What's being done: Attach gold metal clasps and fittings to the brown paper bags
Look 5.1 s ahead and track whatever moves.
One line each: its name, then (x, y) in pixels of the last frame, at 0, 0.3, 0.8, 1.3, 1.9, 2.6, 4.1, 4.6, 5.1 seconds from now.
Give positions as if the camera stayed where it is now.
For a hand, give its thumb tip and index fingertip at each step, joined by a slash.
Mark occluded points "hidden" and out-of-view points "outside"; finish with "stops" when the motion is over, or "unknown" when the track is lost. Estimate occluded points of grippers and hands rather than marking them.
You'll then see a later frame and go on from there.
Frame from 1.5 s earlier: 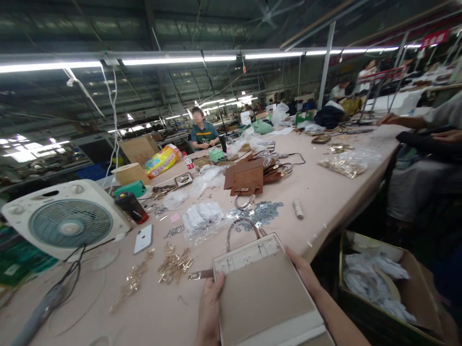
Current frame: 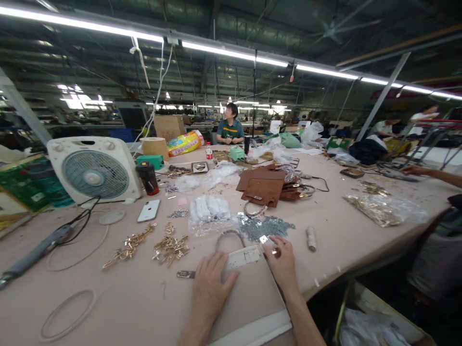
beige bag panel with handle: (247, 300) (243, 304) (243, 312) (240, 313) (244, 301) stops
small silver backing plate: hidden (266, 238) (268, 240) (234, 257) (238, 256) (237, 257) (234, 261) stops
left hand: (233, 270)/(227, 254) (233, 273)/(228, 255) (244, 272)/(234, 254) (245, 271)/(234, 255) (233, 262)/(235, 254) (231, 257)/(236, 255) (238, 269)/(234, 251) stops
right hand: (266, 245)/(268, 240) (263, 238)/(264, 235) (268, 237)/(269, 236) (238, 257)/(238, 255) (242, 254)/(242, 254) (241, 256)/(241, 256) (241, 260)/(238, 260) (292, 238)/(290, 233) (284, 230)/(281, 226)

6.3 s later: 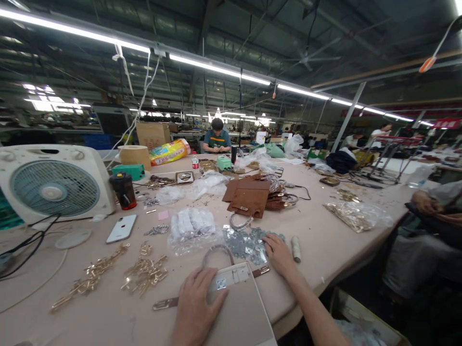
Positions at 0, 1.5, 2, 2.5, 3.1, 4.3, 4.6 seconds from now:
small silver backing plate: hidden (260, 228) (266, 238) (245, 278) (243, 278) (237, 281) (242, 281)
left hand: (222, 290)/(217, 272) (221, 290)/(216, 273) (221, 291)/(217, 272) (249, 291)/(242, 277) (245, 282)/(241, 282) (244, 285)/(240, 277) (246, 286)/(242, 275)
right hand: (267, 245)/(261, 239) (259, 227)/(257, 228) (266, 238)/(265, 233) (250, 270)/(249, 267) (250, 272)/(249, 271) (242, 274)/(241, 271) (264, 258)/(260, 254)

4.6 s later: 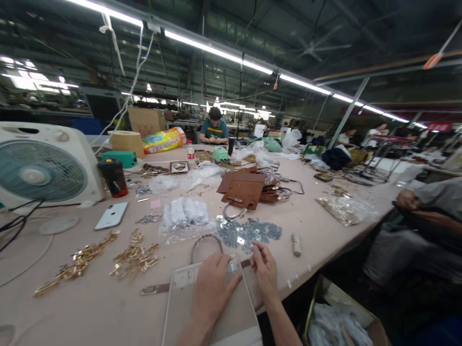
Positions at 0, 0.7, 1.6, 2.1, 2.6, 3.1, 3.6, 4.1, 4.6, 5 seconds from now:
beige bag panel with handle: (211, 311) (211, 311) (211, 311) outside (210, 345) (221, 334) (225, 331) stops
small silver backing plate: hidden (257, 219) (276, 229) hidden hidden hidden hidden hidden (193, 290) (191, 293)
left hand: (236, 273)/(233, 262) (235, 274)/(234, 264) (236, 277)/(233, 265) (219, 288)/(219, 266) (190, 303)/(189, 283) (203, 300)/(199, 285) (200, 299)/(197, 294) (201, 300)/(197, 292) (207, 302)/(199, 286) (200, 303)/(198, 285)
right hand: (256, 248)/(251, 243) (258, 219)/(258, 219) (276, 228)/(275, 228) (238, 269)/(238, 267) (244, 261)/(243, 259) (249, 260)/(249, 258) (248, 260)/(248, 259) (249, 259)/(250, 257) (198, 286)/(196, 290) (197, 286)/(194, 290)

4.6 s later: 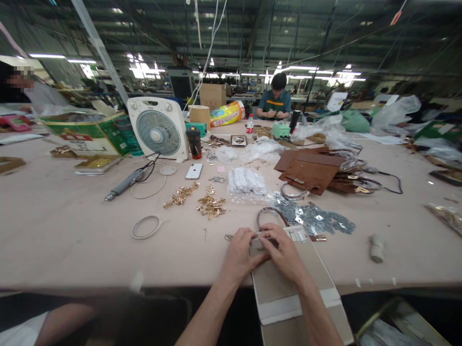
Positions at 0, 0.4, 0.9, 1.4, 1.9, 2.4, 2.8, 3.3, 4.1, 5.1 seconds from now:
gray cylindrical pressing tool: (377, 248) (377, 248) (377, 248) (378, 244) (349, 235) (322, 238) (326, 242) (321, 246) (317, 241) (308, 221)
left hand: (268, 254)/(261, 239) (261, 252)/(260, 239) (258, 251)/(260, 236) (263, 251)/(259, 234) (263, 253)/(261, 237) (290, 257)/(302, 243) (304, 251)/(310, 241) (303, 248)/(308, 241) (303, 247)/(305, 238) (303, 249)/(299, 232)
right hand: (262, 238)/(259, 241) (260, 238)/(256, 241) (261, 240)/(260, 233) (362, 233)/(385, 234) (360, 235)/(349, 230) (335, 227)/(321, 228) (337, 228)/(328, 236) (340, 231)/(333, 243) (338, 230)/(326, 238) (304, 208)/(302, 221)

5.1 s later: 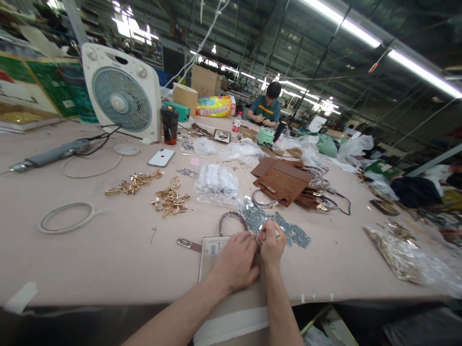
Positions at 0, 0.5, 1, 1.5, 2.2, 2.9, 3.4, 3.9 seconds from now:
gray cylindrical pressing tool: (271, 235) (275, 237) (267, 234) (281, 240) (271, 247) (275, 262) (265, 259) (254, 260)
left hand: (259, 264)/(260, 245) (264, 270)/(258, 239) (264, 269)/(256, 242) (264, 269)/(257, 241) (264, 268)/(257, 239) (238, 258)/(242, 247) stops
right hand: (269, 221)/(265, 234) (287, 218)/(280, 227) (264, 211)/(263, 222) (292, 226)/(282, 236) (282, 229)/(278, 244) (292, 248)/(282, 257) (280, 241)/(271, 252) (278, 253)/(264, 263)

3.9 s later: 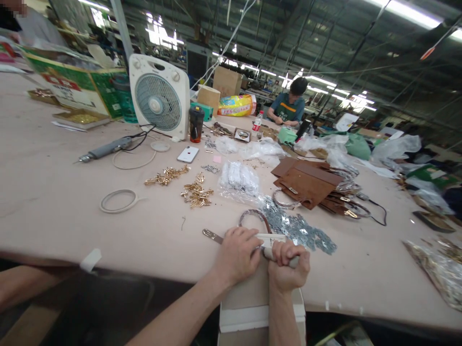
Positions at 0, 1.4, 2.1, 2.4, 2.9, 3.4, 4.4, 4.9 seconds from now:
gray cylindrical pressing tool: (280, 257) (277, 233) (274, 243) (281, 241) (271, 240) (269, 253) (264, 235) (264, 240)
left hand: (260, 251)/(264, 245) (260, 249)/(263, 235) (264, 256)/(262, 238) (266, 262)/(262, 236) (266, 262)/(261, 238) (264, 263)/(260, 235) (264, 262)/(259, 240) (263, 258)/(258, 241)
right hand: (306, 253)/(291, 260) (292, 214)/(283, 224) (290, 225)/(281, 236) (295, 227)/(285, 240) (283, 225)/(277, 241) (286, 242)/(277, 256) (275, 216)/(269, 230) (271, 224)/(266, 239)

